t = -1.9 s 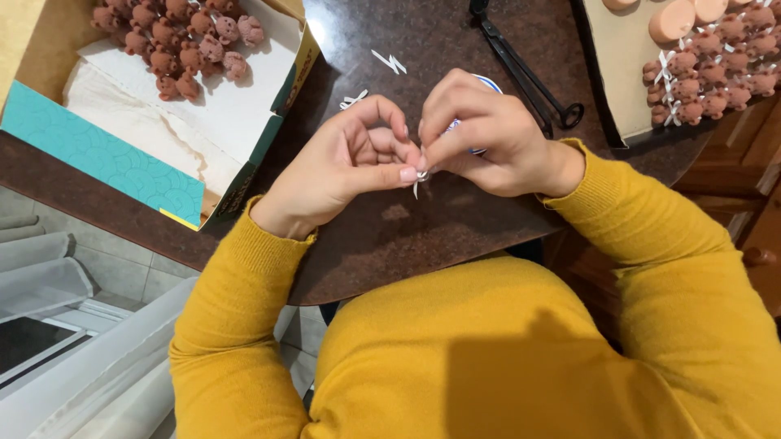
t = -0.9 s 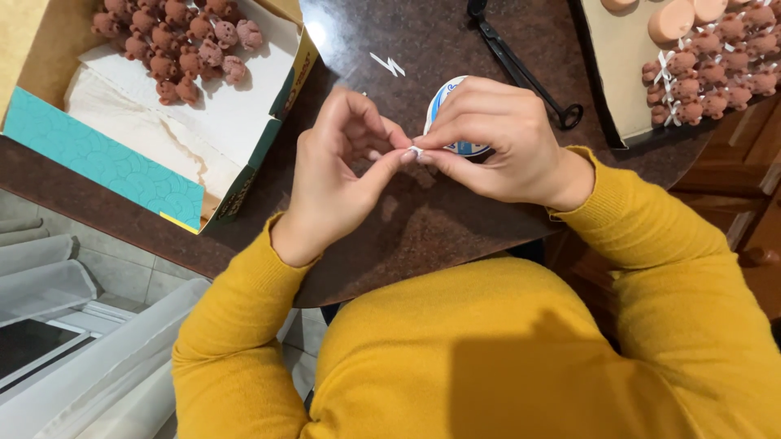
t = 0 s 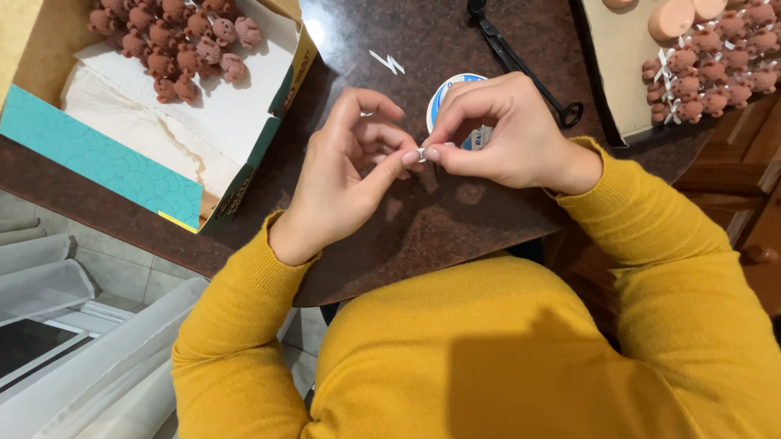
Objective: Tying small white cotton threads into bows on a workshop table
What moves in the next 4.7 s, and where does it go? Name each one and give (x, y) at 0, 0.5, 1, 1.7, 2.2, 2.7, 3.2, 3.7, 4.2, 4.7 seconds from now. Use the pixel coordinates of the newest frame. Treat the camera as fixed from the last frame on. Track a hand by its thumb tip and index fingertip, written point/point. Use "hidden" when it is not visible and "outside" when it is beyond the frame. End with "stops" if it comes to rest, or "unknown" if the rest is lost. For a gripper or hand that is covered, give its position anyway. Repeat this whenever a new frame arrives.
thin white ribbon: (421, 155) (426, 143) (426, 168) (424, 149) (436, 146) (427, 125) (432, 127) (434, 129) (443, 144) (431, 142)
left hand: (417, 152)/(393, 122) (419, 148)/(387, 135) (424, 167)/(433, 151) (419, 148)/(428, 149) (419, 144)/(422, 159) (414, 129)/(412, 123) (423, 137)/(414, 131) (421, 142)/(415, 138) (432, 157)/(423, 156) (423, 147)/(421, 138)
right hand: (419, 151)/(431, 151) (427, 144)/(439, 143) (440, 177)/(436, 162) (440, 158)/(433, 145) (461, 128)/(457, 130) (441, 112)/(440, 108) (422, 145)/(415, 118) (428, 135)/(424, 126) (439, 144)/(443, 146) (428, 152)/(433, 148)

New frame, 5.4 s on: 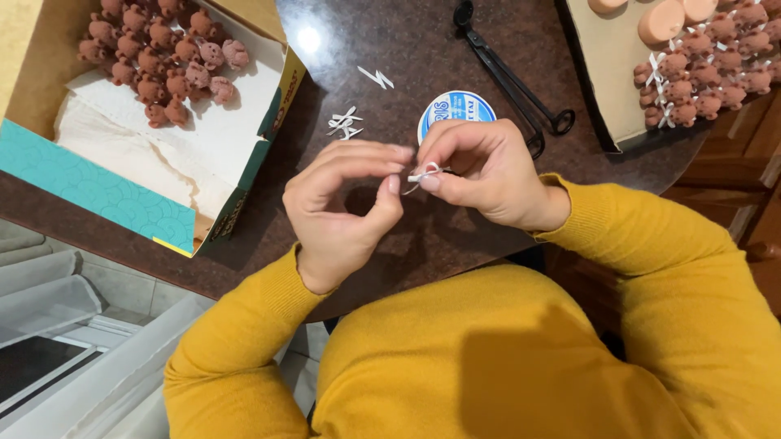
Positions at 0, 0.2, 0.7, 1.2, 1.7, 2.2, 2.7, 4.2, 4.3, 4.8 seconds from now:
thin white ribbon: (423, 173) (422, 170) (424, 172) (421, 166) (422, 161) (416, 150) (417, 150) (401, 154) (401, 152) (407, 156)
left hand: (402, 172)/(400, 169) (408, 172)/(409, 162) (410, 170)/(413, 178) (407, 166)/(410, 165) (417, 168)/(406, 158) (408, 156)/(402, 162) (403, 154)/(401, 164) (408, 156)/(406, 153) (406, 156)/(404, 153) (397, 151)/(404, 153)
right hand: (420, 178)/(428, 177) (417, 174)/(427, 174) (417, 177)/(427, 177) (415, 171)/(425, 171) (413, 166)/(423, 167) (417, 159)/(414, 152) (418, 154)/(425, 152) (410, 156)/(412, 155) (411, 155)/(412, 148) (411, 152)/(419, 152)

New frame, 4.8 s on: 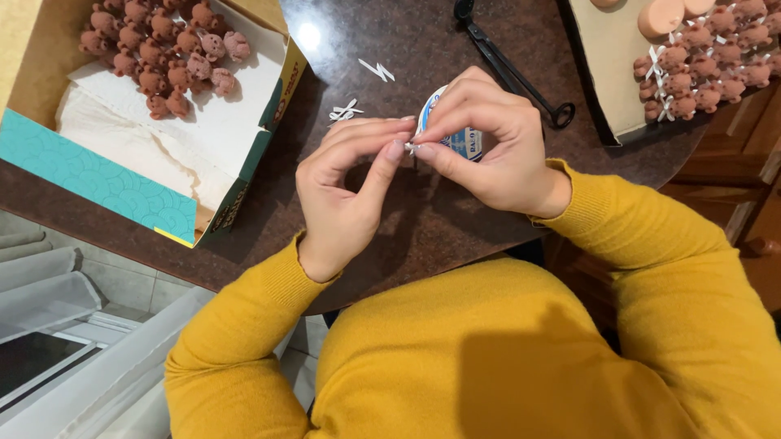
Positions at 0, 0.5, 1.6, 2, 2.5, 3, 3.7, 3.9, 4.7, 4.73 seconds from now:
thin white ribbon: (410, 148) (415, 141) (426, 131) (416, 135) (406, 143) (404, 148) (403, 143) (409, 143) (406, 129) (407, 130)
left hand: (400, 143)/(407, 145) (399, 144)/(403, 146) (411, 147)/(413, 145) (410, 150)/(408, 122) (416, 152)/(409, 143) (408, 148)/(406, 142) (406, 148)/(408, 145) (401, 144)/(403, 140) (389, 138)/(389, 136) (393, 142)/(391, 137)
right hand: (414, 144)/(422, 144) (426, 130)/(433, 133) (418, 136)/(425, 136) (413, 144)/(421, 138) (409, 149)/(412, 145) (410, 151)/(414, 148) (409, 141)/(419, 138) (414, 138)/(425, 138) (414, 131)/(415, 126) (415, 131)/(417, 126)

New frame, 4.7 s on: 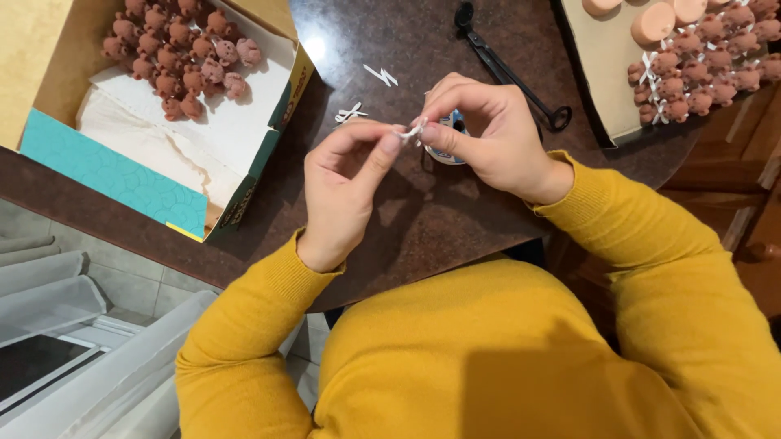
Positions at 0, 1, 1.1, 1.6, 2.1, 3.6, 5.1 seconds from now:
thin white ribbon: (412, 130) (405, 146) (404, 144) (405, 136) (405, 138) (404, 130) (402, 130)
left hand: (399, 141)/(397, 137) (405, 143)/(402, 146) (404, 143)/(402, 144) (402, 142)/(399, 137) (414, 154)/(409, 149) (409, 155)/(406, 151) (393, 146)/(368, 124)
right hand: (419, 131)/(421, 127) (403, 150)/(418, 152) (404, 146)/(418, 149) (400, 151)/(412, 153) (410, 152)/(427, 160) (404, 145)/(409, 141) (420, 126)/(432, 132)

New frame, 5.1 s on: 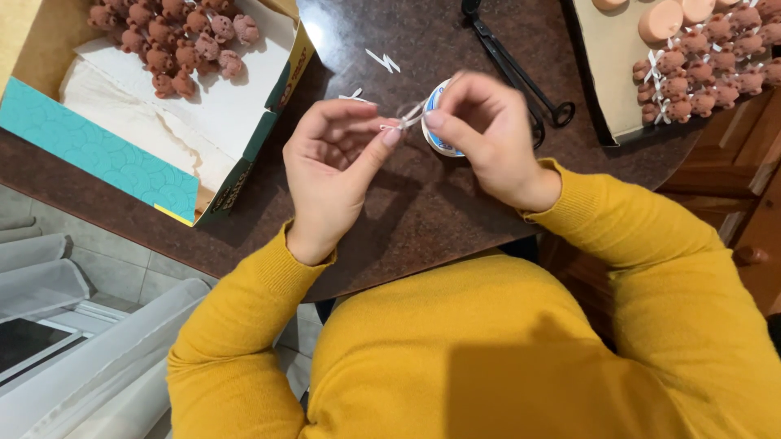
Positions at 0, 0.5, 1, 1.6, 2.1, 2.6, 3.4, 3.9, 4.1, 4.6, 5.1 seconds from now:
thin white ribbon: (408, 121) (408, 132) (406, 123) (417, 139) (416, 150) (408, 133) (408, 136) (410, 138) (411, 140) (407, 146) (410, 156)
left hand: (398, 136)/(373, 113) (401, 132)/(377, 121) (390, 126)/(358, 126) (408, 144)/(407, 135) (423, 167)/(417, 141) (400, 138)/(402, 122) (402, 144)/(381, 109) (406, 146)/(386, 114) (409, 149)/(382, 106) (410, 151)/(389, 115) (415, 160)/(398, 122)
right hand: (426, 117)/(438, 123) (413, 123)/(420, 129) (417, 132)/(414, 125) (417, 138)/(431, 139) (418, 144)/(432, 140) (404, 163)/(409, 104) (410, 155)/(396, 70) (417, 164)/(385, 90) (411, 159)/(404, 129) (407, 150)/(416, 149) (413, 154)/(427, 163)

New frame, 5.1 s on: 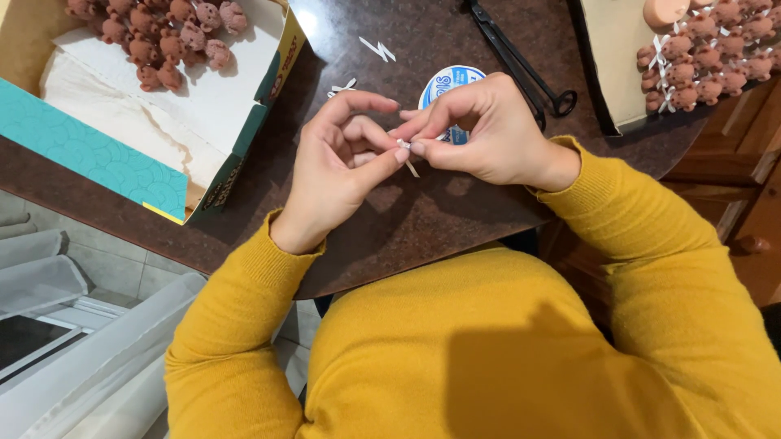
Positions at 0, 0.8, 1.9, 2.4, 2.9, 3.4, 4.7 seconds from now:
thin white ribbon: (405, 146) (406, 125) (404, 119) (409, 133) (403, 163) (400, 164) (399, 174)
left hand: (410, 151)/(393, 111) (413, 158)/(387, 98) (394, 124)/(394, 122) (413, 164)/(399, 143) (401, 172)/(377, 148) (403, 177)/(374, 156) (396, 189)/(397, 177)
right hand: (408, 145)/(423, 154) (417, 128)/(428, 130) (418, 113)/(414, 112) (408, 156)/(414, 158) (409, 158)/(404, 144) (404, 194)/(408, 184) (536, 117)/(550, 70)

